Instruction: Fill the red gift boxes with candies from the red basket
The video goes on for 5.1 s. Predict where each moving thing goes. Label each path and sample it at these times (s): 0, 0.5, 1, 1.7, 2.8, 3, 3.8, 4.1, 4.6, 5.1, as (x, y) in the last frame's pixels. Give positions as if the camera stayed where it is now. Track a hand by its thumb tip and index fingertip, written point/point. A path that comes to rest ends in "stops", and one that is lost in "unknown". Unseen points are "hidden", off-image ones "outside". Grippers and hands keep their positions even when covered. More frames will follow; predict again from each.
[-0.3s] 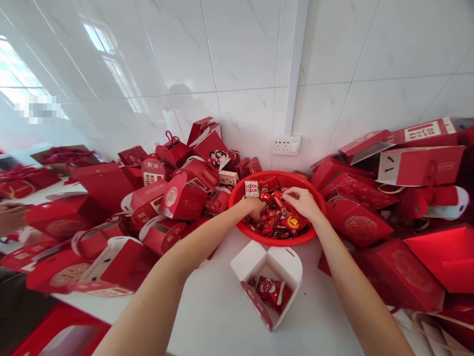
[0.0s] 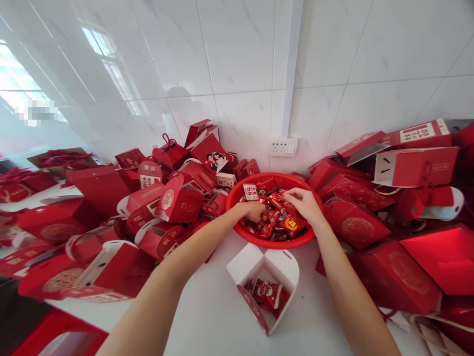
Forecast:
handful of red wrapped candies: hidden (271, 193) (274, 199) (288, 200) (282, 198) (284, 195) (283, 196) (288, 195) (286, 198) (282, 200)
left hand: (257, 222)/(260, 221) (278, 199)/(270, 194) (276, 201)/(276, 188) (259, 226)/(262, 222) (279, 191)/(273, 192) (282, 189)/(279, 189) (274, 199)/(279, 188) (256, 207)/(263, 208) (259, 211)/(263, 207) (267, 190)/(267, 188)
right hand: (282, 194)/(283, 197) (277, 200)/(278, 196) (276, 206)/(278, 199) (284, 191)/(288, 194) (277, 194)/(280, 189) (275, 194)/(281, 194) (275, 198)/(280, 193) (279, 196)/(285, 194) (280, 198)/(286, 196) (283, 186)/(285, 190)

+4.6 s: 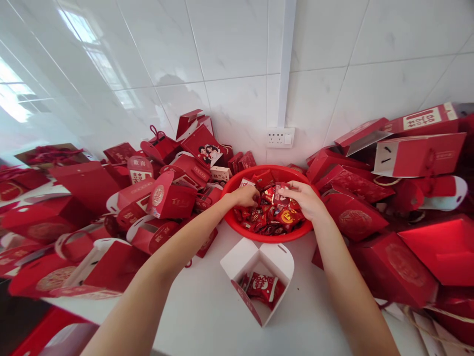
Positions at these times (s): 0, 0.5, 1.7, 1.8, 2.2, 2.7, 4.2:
handful of red wrapped candies: (282, 191) (278, 194) (282, 192) (282, 192) (277, 193) (285, 196) (261, 287)
left hand: (255, 205)/(259, 201) (261, 183)/(262, 181) (252, 226)/(257, 224) (257, 221)/(254, 220) (269, 191)/(269, 198) (257, 212)/(262, 210) (241, 270)/(246, 257)
right hand: (275, 192)/(281, 189) (278, 179)/(281, 183) (279, 184)/(287, 182) (279, 183)/(286, 183) (270, 193)/(275, 191) (271, 200)/(273, 194) (260, 250)/(244, 243)

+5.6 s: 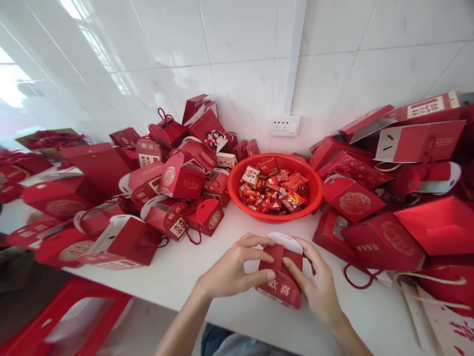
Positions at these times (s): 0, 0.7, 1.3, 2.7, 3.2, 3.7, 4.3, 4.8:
red gift box with arched handles and double-happiness panel: (281, 272) (281, 277) (279, 281) (142, 151) stops
red gift box with round gold emblem and cord handle: (384, 242) (384, 242) (384, 242) (384, 242) (384, 242) (383, 241) (360, 250) (286, 272)
left hand: (276, 280)/(277, 269) (281, 301)/(281, 265) (277, 324)/(282, 267) (158, 137)/(123, 122) unknown
right hand: (287, 256)/(287, 240) (304, 257)/(295, 256) (308, 255)/(301, 256) (319, 254)/(313, 254) (388, 276)/(382, 271) (382, 261)/(410, 253) (360, 296)/(338, 288) (271, 299)/(266, 300)

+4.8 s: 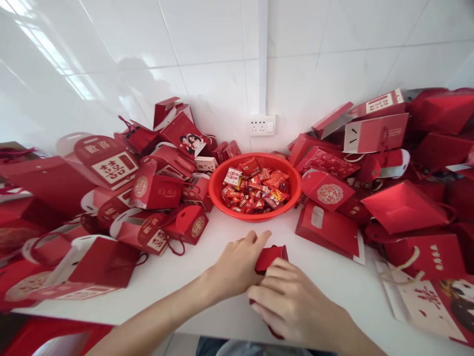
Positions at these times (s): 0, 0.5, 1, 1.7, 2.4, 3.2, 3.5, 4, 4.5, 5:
red gift box with round gold emblem and cord handle: (271, 269) (262, 268) (250, 263) (253, 265) (264, 268) (265, 252) stops
bunch of red and white wrapped candies: hidden hidden hidden hidden hidden hidden hidden hidden (243, 183) (251, 176)
left hand: (263, 268)/(268, 233) (263, 264)/(271, 229) (232, 247)/(250, 254) (233, 307)/(249, 233) (252, 284)/(261, 230) (237, 201)/(240, 204) (245, 218)/(253, 197) (241, 213)/(247, 197) (247, 194)/(245, 191) (259, 187)/(254, 181)
right hand: (256, 299)/(252, 301) (263, 299)/(259, 291) (272, 271)/(258, 271) (263, 307)/(255, 245) (267, 301)/(266, 245) (276, 197)/(273, 198) (261, 176)/(261, 179) (259, 179)/(262, 182) (258, 177)/(262, 179) (260, 177)/(262, 174)

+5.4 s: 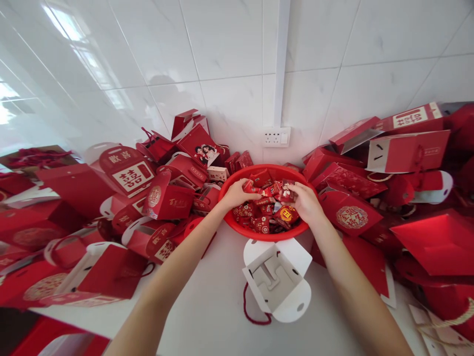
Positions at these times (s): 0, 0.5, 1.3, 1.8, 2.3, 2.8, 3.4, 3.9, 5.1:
bunch of red and white wrapped candies: (285, 195) (286, 195) (287, 195) (286, 194) (283, 192) (283, 191) (287, 190) (294, 189) (299, 186)
left hand: (261, 197)/(255, 187) (273, 219)/(274, 211) (261, 216)/(265, 217) (267, 186)/(262, 186) (271, 190)/(271, 188) (278, 194)/(275, 195) (270, 192)/(271, 198) unknown
right hand: (283, 184)/(286, 188) (281, 185)/(286, 189) (280, 185)/(285, 189) (280, 185)/(284, 188) (275, 194)/(279, 189) (273, 198)/(280, 189) (279, 192)/(284, 188) (284, 188)/(292, 187) (290, 183)/(298, 183)

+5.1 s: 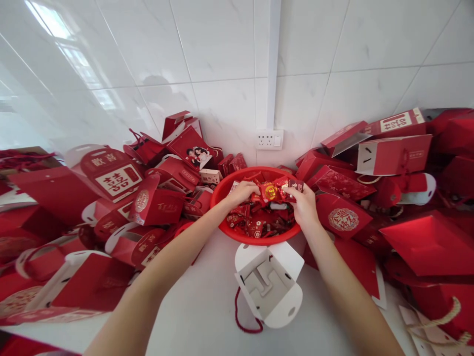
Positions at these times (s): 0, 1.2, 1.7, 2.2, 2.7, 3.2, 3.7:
left hand: (259, 194)/(256, 196) (257, 190)/(255, 192) (242, 182)/(238, 182) (266, 209)/(267, 206) (266, 210)/(267, 214) (266, 215)/(269, 208) (267, 215)/(268, 208)

